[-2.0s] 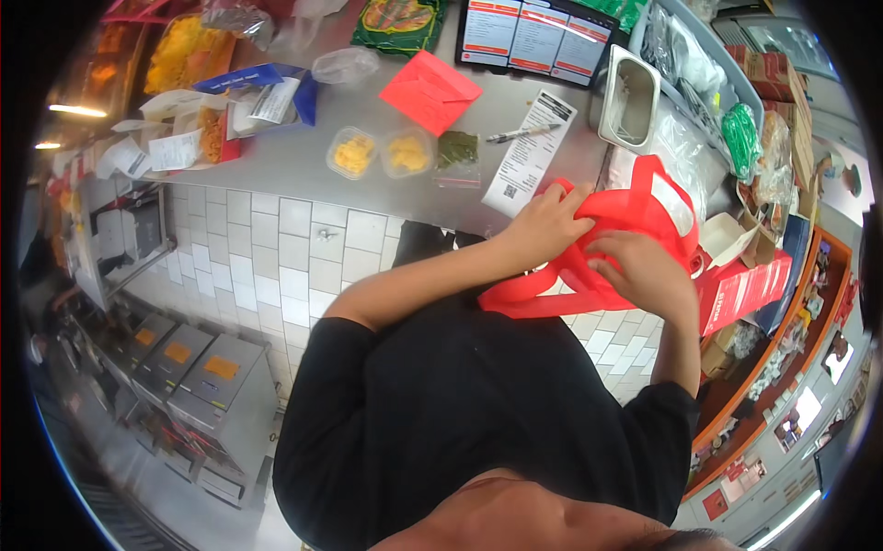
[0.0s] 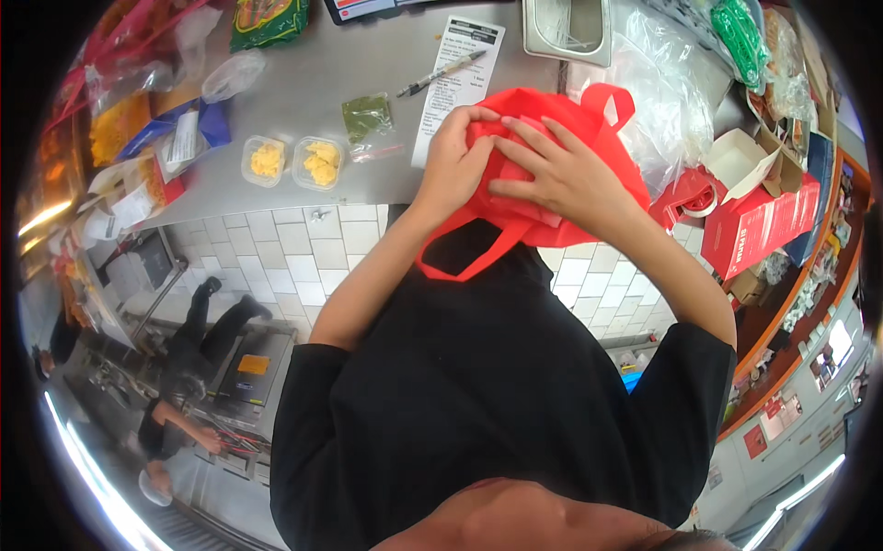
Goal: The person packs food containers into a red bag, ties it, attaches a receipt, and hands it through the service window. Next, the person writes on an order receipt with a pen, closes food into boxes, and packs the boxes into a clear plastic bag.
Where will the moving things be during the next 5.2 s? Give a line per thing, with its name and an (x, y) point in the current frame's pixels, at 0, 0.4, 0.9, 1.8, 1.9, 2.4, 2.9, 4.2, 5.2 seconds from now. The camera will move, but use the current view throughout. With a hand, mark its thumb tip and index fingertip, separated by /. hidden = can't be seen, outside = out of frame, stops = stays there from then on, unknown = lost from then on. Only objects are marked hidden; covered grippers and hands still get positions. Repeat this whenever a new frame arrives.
red tote bag: (566, 172) (556, 167) (584, 165) (555, 182) (556, 178) (564, 166) (567, 167) (551, 170) (565, 167)
small red food box: (517, 168) (528, 150) (545, 151) hidden hidden hidden hidden hidden hidden
clear tub of yellow food: (320, 163) (320, 163) (320, 163) (320, 163) (320, 163) (313, 163) (314, 160) (614, 199) hidden
clear tub of yellow food: (265, 160) (265, 160) (265, 160) (265, 160) (265, 160) (265, 160) (265, 160) (599, 190) hidden
green sauce sachet: (368, 124) (368, 124) (368, 124) (368, 124) (368, 124) (315, 174) (309, 162) (649, 232) (555, 177)
pen: (441, 73) (441, 73) (441, 73) (421, 60) (391, 37) (407, 35) stops
left hand: (484, 133)/(493, 114) (506, 113)/(487, 108) (512, 132)/(518, 103) (533, 202)/(547, 177) (533, 205)/(549, 179) (525, 210)/(529, 194) (319, 212)/(305, 204) (496, 140)/(507, 122) (427, 139)/(478, 86)
right hand: (528, 190)/(498, 180) (535, 206)/(506, 168) (523, 200)/(531, 125) (436, 56)/(435, 50) (412, 67)/(405, 51) (325, 171)/(316, 155) (334, 170)/(306, 155) (589, 235)/(638, 179) (698, 272)/(712, 231)

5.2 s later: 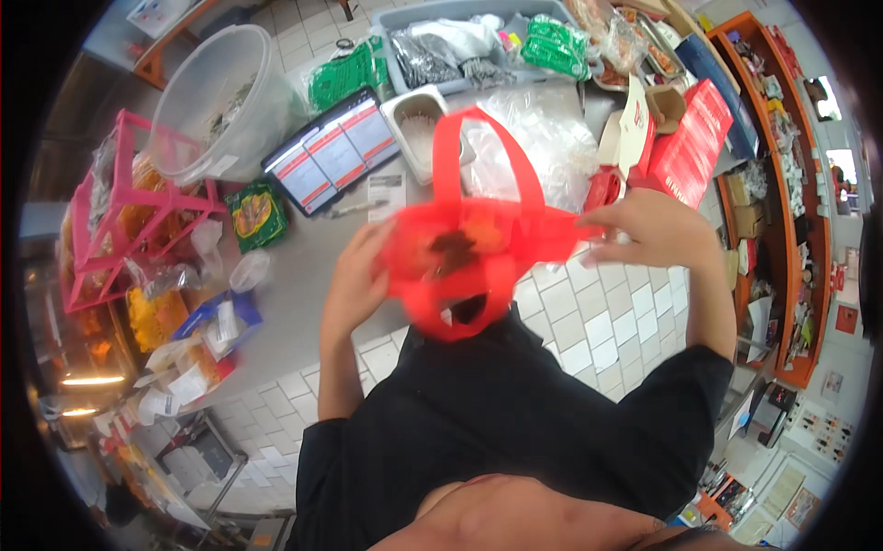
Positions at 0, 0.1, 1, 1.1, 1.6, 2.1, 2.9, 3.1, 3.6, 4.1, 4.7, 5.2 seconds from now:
red tote bag: (466, 245) (462, 254) (475, 212) (475, 212) (475, 212) (475, 212) (475, 212) (475, 212) (464, 234) (473, 231) (485, 239) (475, 241)
bunch of wrapped black cutlery: (421, 62) (421, 62) (467, 27) (486, 34) (538, 86) (506, 76) (496, 66) (570, 60) (485, 245) hidden hidden hidden
wrapped black spoon: hidden hidden hidden hidden hidden (442, 58) (460, 15) (419, 43) (434, 63) stops
clear plastic cutlery bag: (425, 58) (425, 58) (410, 20) (426, 12) (419, 53) stops
left hand: (385, 270)/(396, 228) (383, 290)/(392, 258) (469, 72)/(432, 40) (478, 60)/(436, 28) (450, 94)/(444, 81) (475, 50)/(472, 52) (470, 25)/(455, 29) (455, 47)/(417, 42) (428, 270)/(425, 264) (440, 299)/(434, 275) (444, 332)/(440, 327) (398, 373)/(377, 274)
right hand: (582, 243)/(584, 212) (584, 161)/(576, 145) (490, 24)/(481, 26) (508, 30)/(499, 32) (528, 79)/(528, 71) (513, 61)/(505, 57) (491, 52)/(487, 46) (577, 48)/(572, 40) (481, 241)/(456, 237) (486, 202)/(482, 193) (590, 168)/(588, 127) (629, 244)/(612, 212)

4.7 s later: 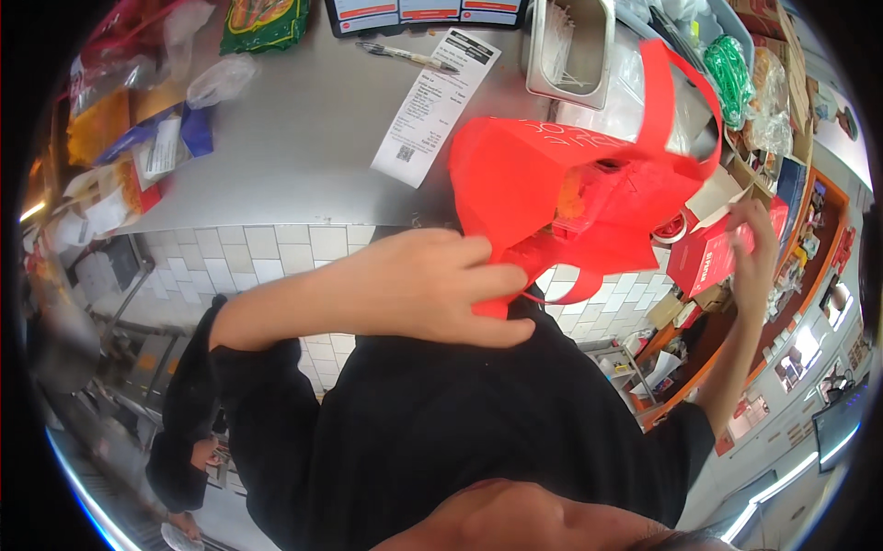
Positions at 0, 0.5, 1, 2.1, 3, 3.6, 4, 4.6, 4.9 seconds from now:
red tote bag: (559, 200) (571, 219) (524, 194) (542, 203) (550, 199) (543, 200) (545, 202) (548, 215) (549, 208)
white zip tie: hidden hidden hidden (581, 221) (557, 269) (515, 250) (520, 261) stops
left hand: (473, 306)/(477, 306) (435, 400)/(499, 281) (543, 242)/(584, 195) (568, 272)/(572, 258) (571, 227)/(537, 228) (492, 236)/(503, 217) (525, 242)/(525, 244) (541, 251)/(556, 245) (527, 257)/(543, 252)
right hand: (706, 227)/(724, 184) (701, 347)/(714, 315) (542, 216)/(546, 203) (596, 231)/(598, 218) (566, 283)/(561, 261) (545, 271)/(537, 265) (548, 268)/(550, 259) (547, 272)/(553, 264) (546, 274)/(552, 274)

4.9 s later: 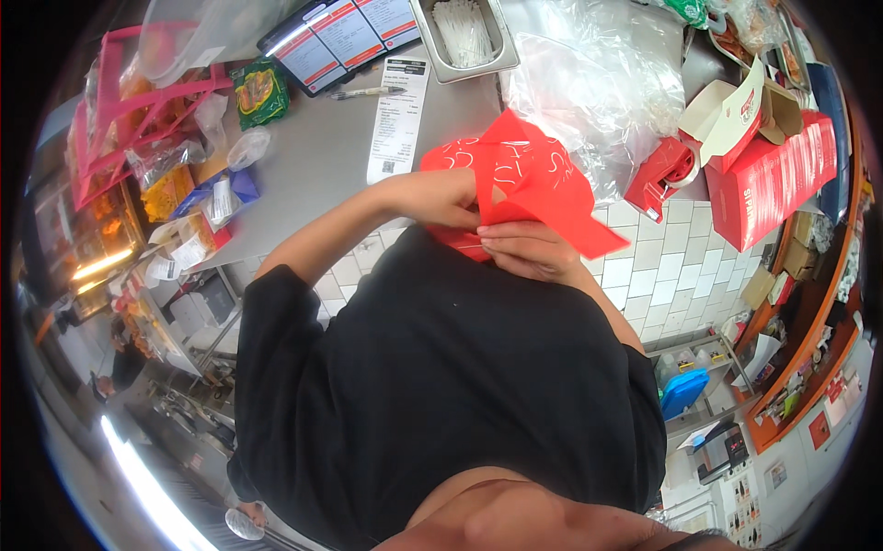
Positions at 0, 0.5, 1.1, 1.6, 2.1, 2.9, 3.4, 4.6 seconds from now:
red tote bag: (513, 179) (509, 179) (509, 183) (509, 181) (505, 186) (501, 180) (469, 179) (424, 154)
white order receipt: (397, 120) (397, 120) (397, 120) (397, 120) (397, 120) (397, 120) (377, 155) (267, 171)
white zip tie: (472, 234) (485, 215) (478, 219) (478, 220) (480, 223) (492, 206) hidden (400, 221)
left hand: (481, 227)/(503, 222) (474, 209)/(477, 195) (469, 215)/(468, 197) (468, 216)/(467, 200) (470, 219)/(472, 203) (443, 205)/(416, 182) (378, 163)/(354, 140) (253, 149)/(251, 134)
right hand: (494, 239)/(492, 237) (502, 217)/(509, 218) (492, 225)/(500, 229) (491, 227)/(497, 230) (487, 227)/(493, 227) (514, 206)/(527, 193) (476, 185)/(491, 127) (483, 31)/(484, 29)

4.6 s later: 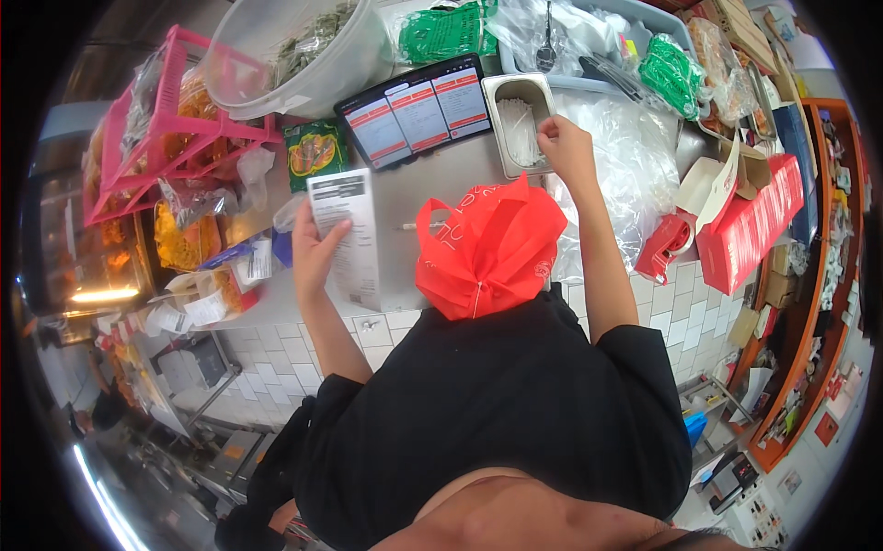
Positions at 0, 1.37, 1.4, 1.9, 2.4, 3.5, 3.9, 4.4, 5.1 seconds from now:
white order receipt: (346, 237) (592, 361) (596, 354) (623, 312) (624, 317) (481, 355) (455, 332) (455, 313) (450, 314)
left hand: (334, 212)/(330, 196) (603, 379)/(611, 368) (613, 370)/(620, 360) (613, 303)/(614, 294) (625, 319)/(624, 315) (469, 244)/(446, 228) (445, 235)/(454, 214) (445, 256)/(479, 232) (445, 215)/(452, 209)
right hand: (538, 133)/(537, 130) (667, 273)/(677, 268) (663, 270)/(672, 263) (632, 326)/(639, 323) (647, 290)/(630, 279) (522, 290)/(502, 247) (484, 275)/(472, 274) (483, 231)/(463, 235) (472, 259)/(455, 246)

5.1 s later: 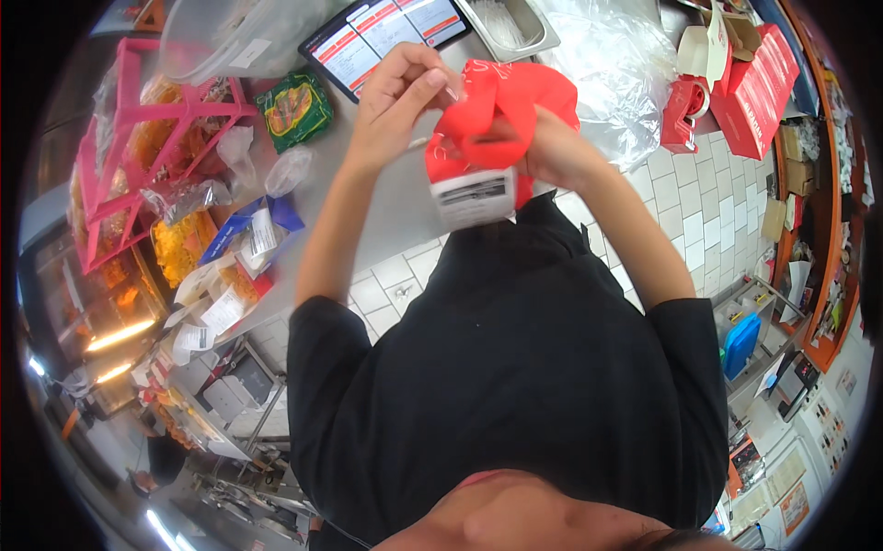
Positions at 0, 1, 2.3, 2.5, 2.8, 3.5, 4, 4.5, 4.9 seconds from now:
red tote bag: (499, 121) (508, 101) (644, 217) (814, 292) (859, 313) (858, 275) hidden hidden hidden
white order receipt: (476, 198) (490, 182) (635, 297) (795, 384) (848, 362) hidden hidden hidden hidden
left hand: (435, 80)/(441, 72) (449, 151)/(442, 142) (541, 196)/(559, 170) (626, 227)/(648, 206) (757, 260)/(771, 248) (834, 202)/(835, 201) (783, 128)/(777, 126) (816, 119)/(813, 115) (806, 132)/(802, 132)
right hand: (482, 124)/(459, 123) (483, 151)/(473, 105) (666, 201)/(649, 224) (859, 316)/(842, 308) unknown

